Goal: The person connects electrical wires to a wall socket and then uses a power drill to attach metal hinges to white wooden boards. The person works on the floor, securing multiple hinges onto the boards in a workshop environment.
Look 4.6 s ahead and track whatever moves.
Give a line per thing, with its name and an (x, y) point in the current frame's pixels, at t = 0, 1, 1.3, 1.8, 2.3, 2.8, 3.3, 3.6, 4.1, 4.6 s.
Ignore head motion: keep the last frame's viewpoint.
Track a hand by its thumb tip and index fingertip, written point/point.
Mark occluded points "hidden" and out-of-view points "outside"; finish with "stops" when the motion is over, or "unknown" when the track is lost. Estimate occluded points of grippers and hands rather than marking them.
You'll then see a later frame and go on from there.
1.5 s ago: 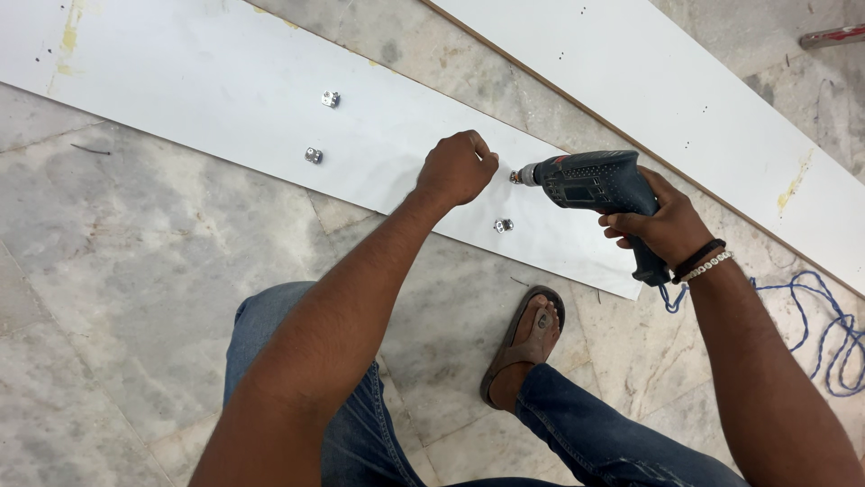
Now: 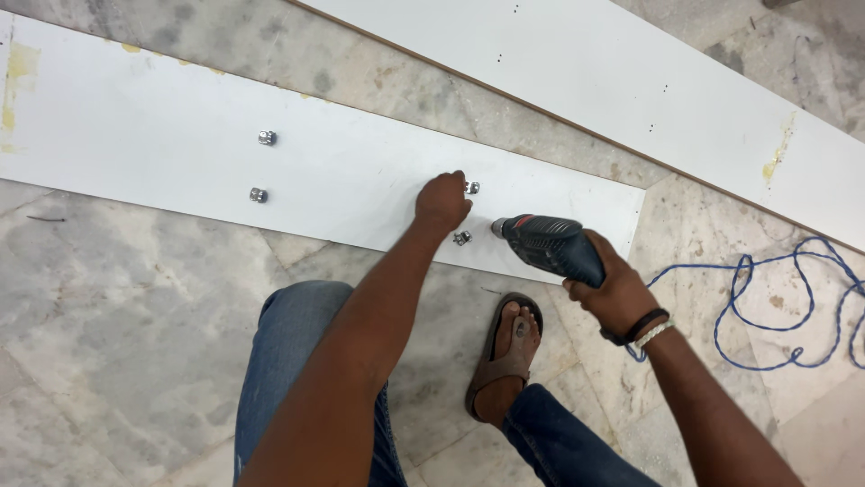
dark blue corded power drill: (549, 246) (546, 250) (487, 222) (151, 159) (233, 197) (220, 182) (227, 178) (223, 176) (222, 189) (216, 195)
left hand: (467, 204)/(457, 189) (467, 145)/(467, 169) (349, 115)/(362, 128) (168, 167)/(208, 186) (131, 178)/(188, 209) (77, 194)/(144, 227) (91, 176)/(152, 210) (107, 169)/(163, 202) (126, 167)/(173, 198) (119, 164)/(166, 196)
right hand: (568, 288)/(584, 233) (564, 288)/(577, 229) (523, 266)/(521, 193) (291, 261)/(189, 86) (265, 219)/(228, 155) (253, 205)/(222, 146) (257, 203)/(230, 143) (255, 203)/(229, 142) (257, 216)/(220, 153) (252, 216)/(215, 155)

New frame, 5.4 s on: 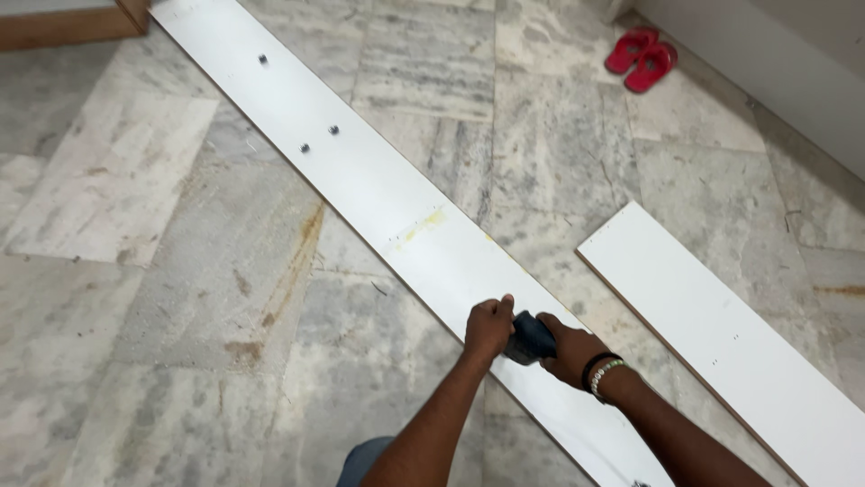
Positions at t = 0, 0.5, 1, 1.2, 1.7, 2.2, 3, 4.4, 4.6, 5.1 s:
dark blue corded power drill: (528, 340) (524, 334) (532, 338) (538, 341) (590, 313) (609, 301) (565, 329) (538, 337) (551, 335) (570, 313)
left hand: (511, 297)/(512, 322) (497, 287)/(499, 310) (471, 314)/(481, 330) (480, 340)/(487, 351) (513, 344)/(502, 345) (531, 351)/(527, 351) (481, 301)/(490, 302) (477, 297)/(489, 312) (480, 302)/(492, 313) (498, 302)/(500, 320)
right hand: (544, 364)/(539, 316) (545, 358)/(538, 312) (552, 363)/(553, 321) (560, 365)/(558, 324) (610, 345)/(617, 298) (624, 329)/(639, 288) (593, 355)/(597, 314) (561, 373)/(563, 319) (576, 368)/(582, 322) (593, 344)/(607, 301)

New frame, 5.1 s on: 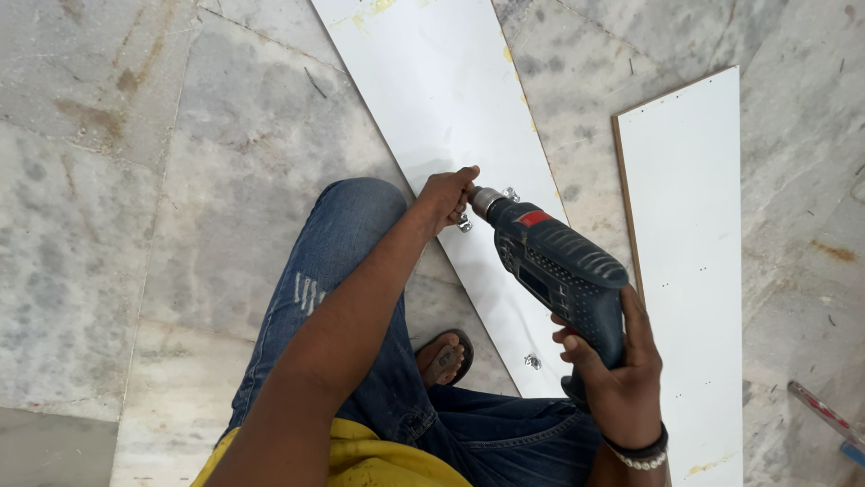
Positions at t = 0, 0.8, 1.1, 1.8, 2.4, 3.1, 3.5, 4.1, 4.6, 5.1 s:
dark blue corded power drill: (564, 272) (595, 249) (583, 240) (579, 234) (579, 235) (583, 231) (580, 230) (551, 234) (581, 231) (537, 234)
left hand: (479, 169)/(472, 193) (469, 148)/(467, 181) stops
right hand: (569, 334)/(619, 275) (599, 300)/(645, 254) (585, 283)/(626, 240) (587, 278)/(625, 231) (586, 276)/(621, 232) (594, 275)/(625, 230) (587, 272)/(619, 225) (561, 283)/(596, 221) (591, 277)/(623, 227) (548, 290)/(575, 223)

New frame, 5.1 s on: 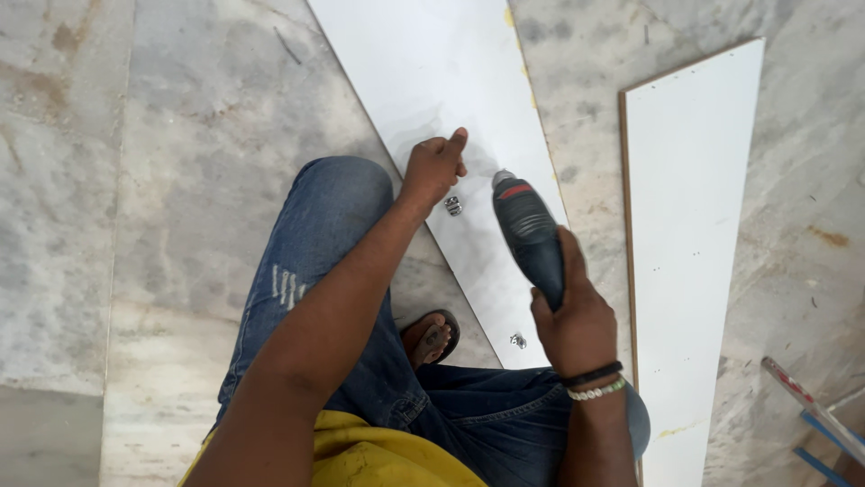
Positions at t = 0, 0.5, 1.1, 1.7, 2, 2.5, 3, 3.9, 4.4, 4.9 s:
dark blue corded power drill: (528, 234) (559, 242) (568, 261) (592, 245) (585, 236) (578, 232) (581, 226) (574, 243) (561, 248) (587, 246)
left hand: (464, 131)/(459, 168) (466, 137)/(463, 168) (482, 157)/(479, 187) (462, 147)/(471, 157) (466, 135)/(467, 168) (468, 131)/(467, 167) (466, 131)/(467, 166) (455, 143)/(467, 163) (473, 144)/(478, 168) (477, 138)/(476, 160)
right hand: (537, 293)/(570, 226) (562, 295)/(611, 238) (573, 320)/(626, 266) (597, 303)/(650, 254) (591, 289)/(637, 240) (585, 282)/(627, 234) (589, 277)/(624, 229) (578, 294)/(624, 241) (566, 315)/(622, 263) (592, 311)/(642, 261)

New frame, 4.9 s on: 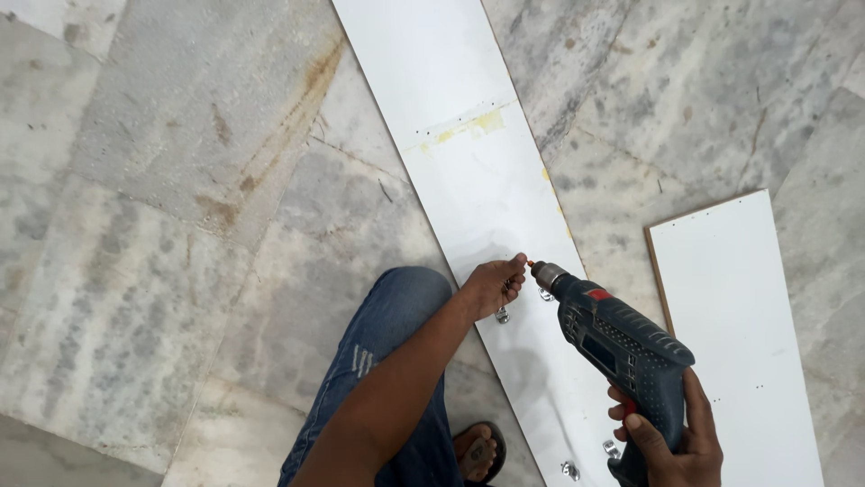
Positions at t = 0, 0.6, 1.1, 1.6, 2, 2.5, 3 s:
dark blue corded power drill: (623, 345) (593, 358) (559, 320) (545, 233) (526, 213) (507, 182) (531, 144)
left hand: (523, 255)/(523, 273) (504, 245)/(501, 259) (430, 177)/(439, 190) (357, 139)/(371, 149) (368, 118)/(366, 124) (374, 57)/(386, 71) (311, 30)/(325, 63)
right hand: (634, 406)/(678, 362) (603, 426)/(645, 359) (569, 374)/(608, 294) (566, 282)/(588, 221) (537, 253)/(572, 196) (510, 207)/(542, 164) (543, 159)/(549, 147)

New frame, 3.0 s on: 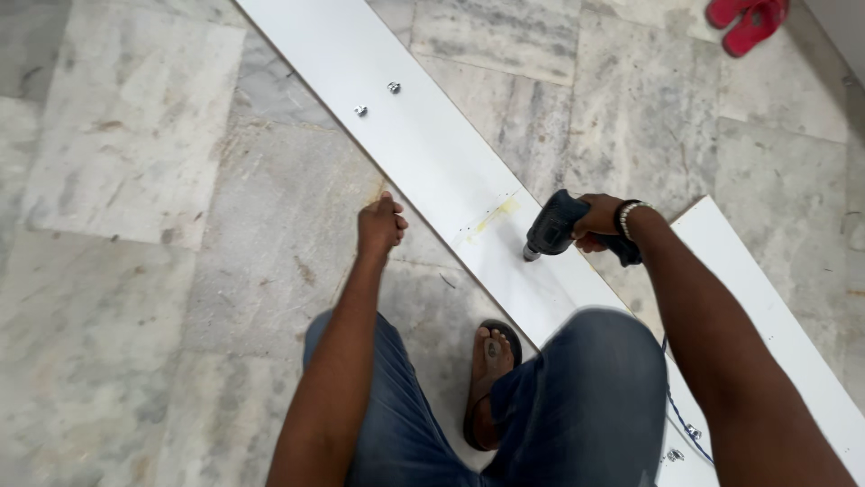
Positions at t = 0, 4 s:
left hand: (388, 194)/(401, 213) (129, 85)/(166, 98)

